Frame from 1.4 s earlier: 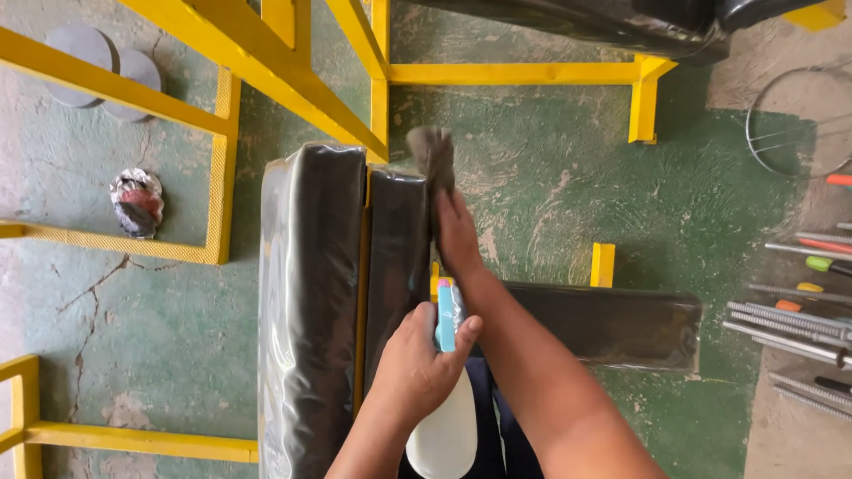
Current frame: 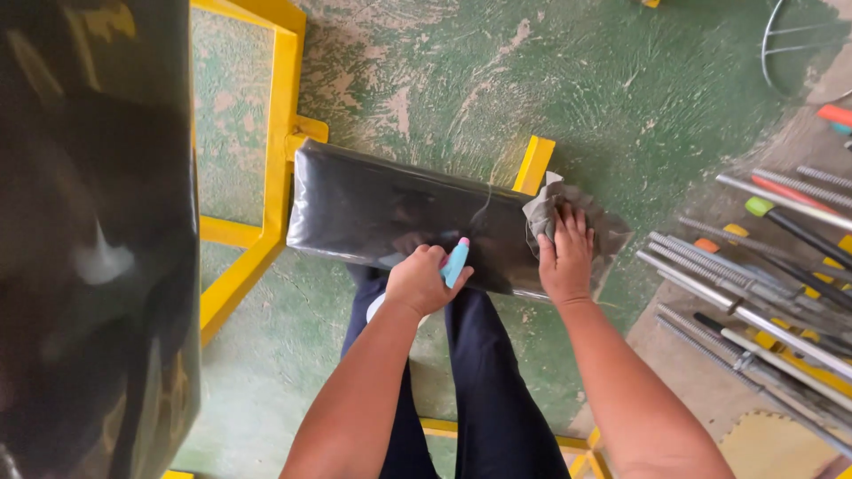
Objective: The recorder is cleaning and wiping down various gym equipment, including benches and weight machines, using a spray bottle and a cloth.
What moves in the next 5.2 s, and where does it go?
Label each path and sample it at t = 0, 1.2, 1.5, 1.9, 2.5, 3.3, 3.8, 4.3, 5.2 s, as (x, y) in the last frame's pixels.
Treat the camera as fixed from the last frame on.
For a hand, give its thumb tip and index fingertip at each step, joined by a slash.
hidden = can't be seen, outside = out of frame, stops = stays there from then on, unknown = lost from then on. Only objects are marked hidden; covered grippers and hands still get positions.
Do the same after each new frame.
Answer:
white spray bottle with blue nozzle: (423, 286) (336, 313) (330, 313) (330, 319) (337, 309) (364, 301) (356, 315) (363, 314) (367, 366)
gray cleaning cloth: (566, 213) (369, 137) (353, 207) (375, 223) (360, 112) (470, 215) (374, 201) (334, 127) (355, 249)
left hand: (469, 273)/(442, 267) (357, 284)/(342, 270) (350, 280)/(334, 268) (351, 292)/(342, 277) (356, 280)/(349, 264) (383, 271)/(366, 259) (368, 273)/(353, 263) (372, 268)/(358, 263) (364, 325)/(355, 320)
right hand: (540, 237)/(554, 209) (357, 175)/(358, 142) (381, 249)/(350, 233) (400, 263)/(367, 252) (333, 153)/(324, 120) (487, 247)/(472, 224) (402, 246)/(373, 221) (352, 145)/(349, 110) (389, 286)/(359, 278)

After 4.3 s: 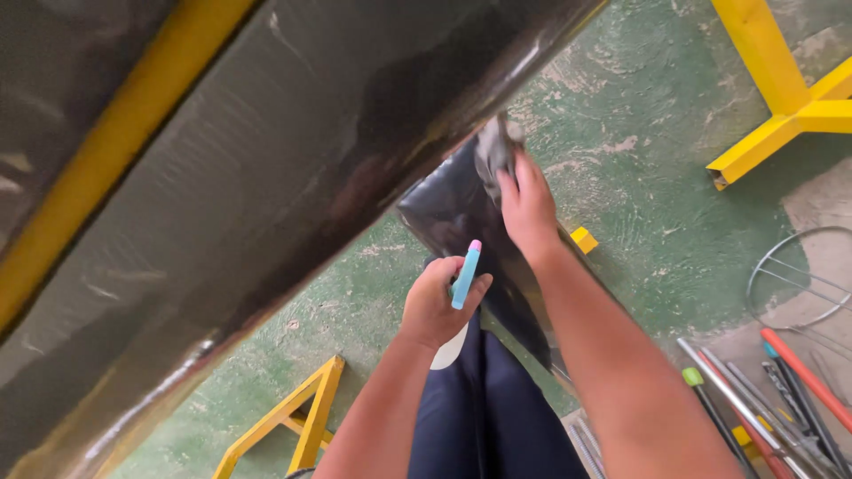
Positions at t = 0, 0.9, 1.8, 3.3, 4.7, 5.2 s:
white spray bottle with blue nozzle: (455, 313) (420, 358) (438, 411) (448, 437) (462, 407) (455, 403)
gray cleaning cloth: (497, 153) (443, 252) (366, 195) (539, 361) (534, 309) (476, 398)
left hand: (489, 280)/(472, 268) (443, 321)/(427, 313) (451, 380)/(435, 378) (480, 407)/(460, 394) (498, 407)/(481, 381) (494, 398)/(476, 376)
right hand: (503, 175)/(516, 149) (453, 298)/(433, 278) (369, 233)/(350, 220) (544, 400)/(534, 384) (538, 318)/(538, 327) (468, 407)/(471, 400)

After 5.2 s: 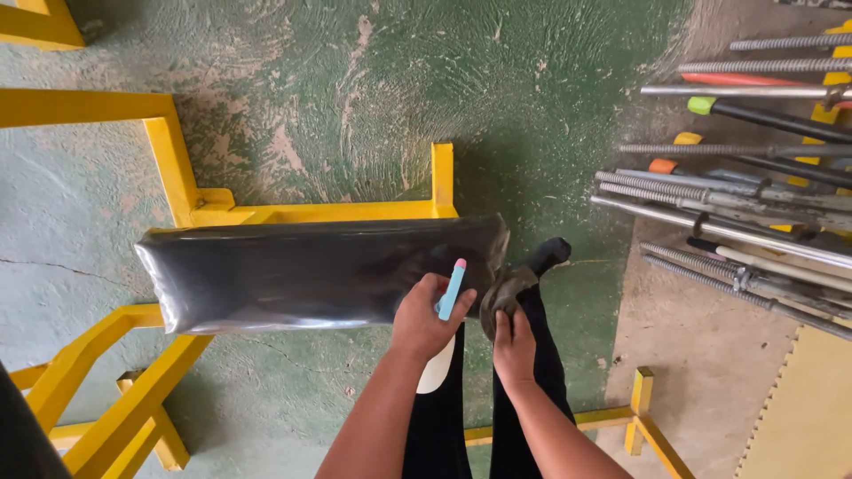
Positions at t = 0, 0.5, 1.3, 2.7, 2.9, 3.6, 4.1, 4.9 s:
white spray bottle with blue nozzle: (441, 335) (395, 336) (345, 344) (701, 93) (691, 69) (600, 27) (575, 42) (548, 63)
gray cleaning cloth: (505, 295) (396, 220) (348, 218) outside outside outside outside outside
left hand: (474, 294)/(447, 288) (418, 289)/(398, 291) (350, 288)/(333, 291) (753, 31)/(701, 34) (742, 1)/(689, 8) outside outside (592, 32)/(562, 10)
right hand: (500, 311)/(505, 300) (402, 235)/(406, 211) (365, 239)/(353, 209) outside outside (615, 42)/outside outside outside

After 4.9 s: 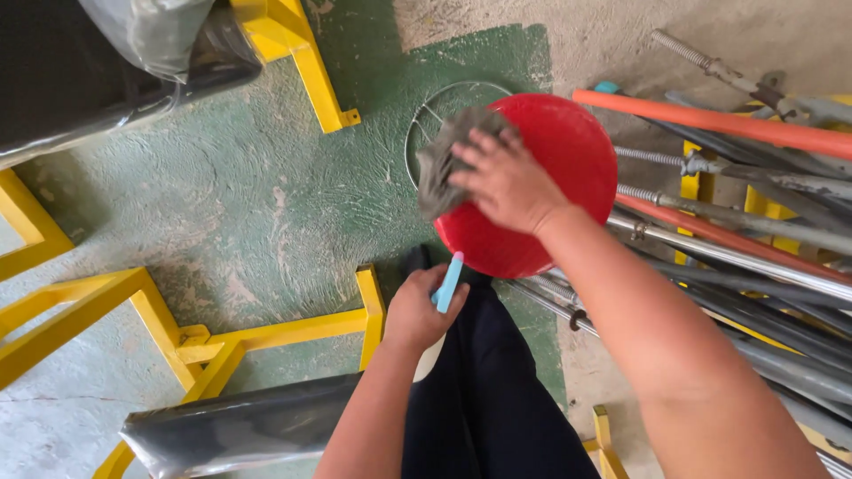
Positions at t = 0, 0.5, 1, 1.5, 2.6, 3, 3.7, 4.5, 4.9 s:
white spray bottle with blue nozzle: (437, 322) (439, 328) (449, 335) (471, 318) (393, 220) (253, 93) (248, 66) (313, 108) (317, 67)
gray cleaning cloth: (459, 160) (470, 230) (534, 242) (504, 99) (390, 28) outside outside outside outside
left hand: (467, 295)/(448, 268) (466, 284)/(448, 268) (475, 289)/(457, 271) (502, 268)/(475, 244) (399, 147)/(383, 153) (269, 13)/(243, 6) outside (308, 62)/(295, 60) (298, 30)/(272, 20)
right hand: (475, 211)/(453, 188) (480, 279)/(462, 262) (546, 293)/(535, 268) (505, 141)/(503, 104) (401, 43)/(396, 35) (257, 11)/outside outside outside (215, 28)/(211, 30)

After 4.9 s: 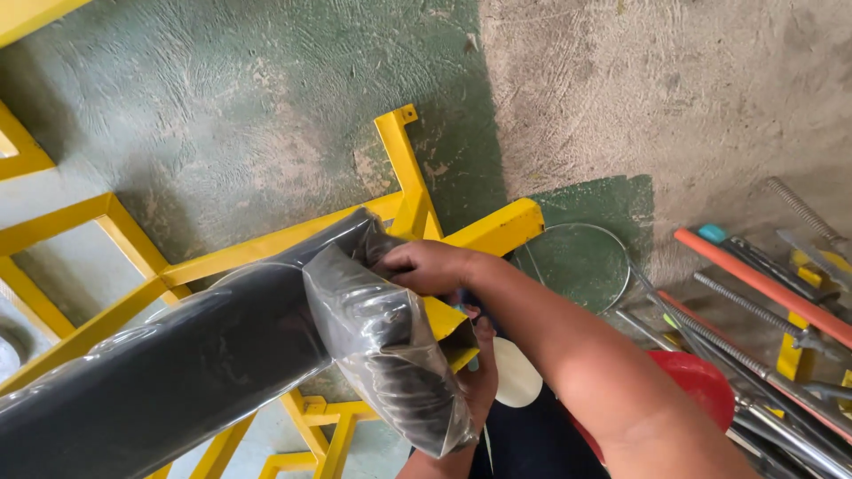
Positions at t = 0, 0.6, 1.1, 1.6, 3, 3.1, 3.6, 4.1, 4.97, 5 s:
white spray bottle with blue nozzle: (511, 373) (504, 394) outside outside outside outside outside outside outside outside
gray cleaning cloth: (379, 250) (362, 253) (597, 316) (308, 346) (381, 333) (325, 334) (370, 421) (329, 414) (320, 365) (323, 352)
left hand: (486, 323)/(458, 308) (490, 333)/(479, 325) (550, 473)/(525, 424) (267, 477)/(266, 430) (273, 466)/(274, 430) (255, 462)/(257, 428) (242, 461)/(238, 415) (254, 451)/(244, 393) (238, 443)/(226, 397) (236, 442)/(223, 397)
right hand: (388, 285)/(377, 272) (372, 289)/(368, 282) (636, 334)/(612, 315) (293, 410)/(280, 379) (332, 354)/(343, 330) (301, 372)/(310, 339) (363, 449)/(355, 428) (306, 425)/(300, 424) (280, 409)/(278, 390) (278, 400)/(275, 382)

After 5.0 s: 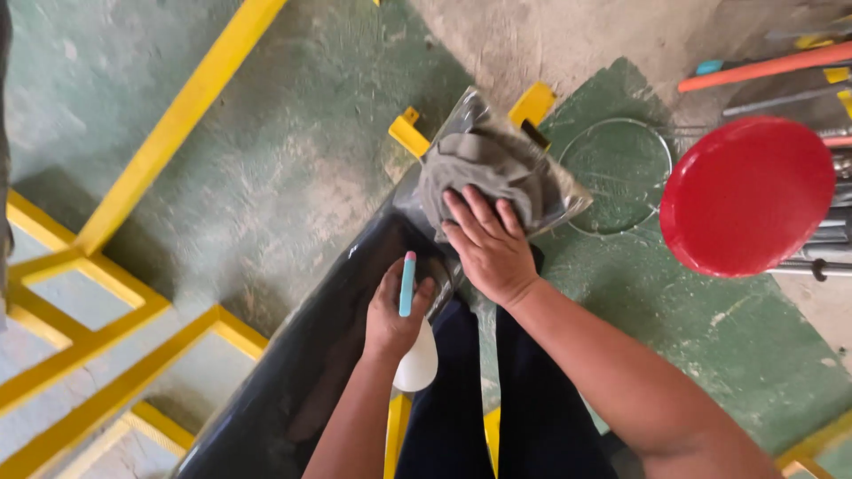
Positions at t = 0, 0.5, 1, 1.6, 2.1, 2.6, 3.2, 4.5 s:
white spray bottle with blue nozzle: (414, 339) (411, 356) (414, 320) (412, 283) (405, 316) (404, 337) (412, 364) (403, 346)
gray cleaning cloth: (482, 177) (423, 218) (425, 203) (371, 162) (345, 232) (441, 168) (432, 195) (429, 209)
left hand: (432, 288)/(407, 260) (413, 291)/(405, 299) (402, 247)/(402, 267) (393, 219)/(398, 246) (376, 241)/(392, 267) (396, 258)/(405, 286) (399, 285)/(407, 313) (414, 274)/(397, 288)
right hand: (455, 240)/(448, 225) (415, 273)/(398, 238) (433, 245)/(418, 224) (378, 192)/(368, 174) (348, 224)/(361, 209) (430, 189)/(443, 183) (450, 228)/(440, 207) (433, 241)/(431, 217)

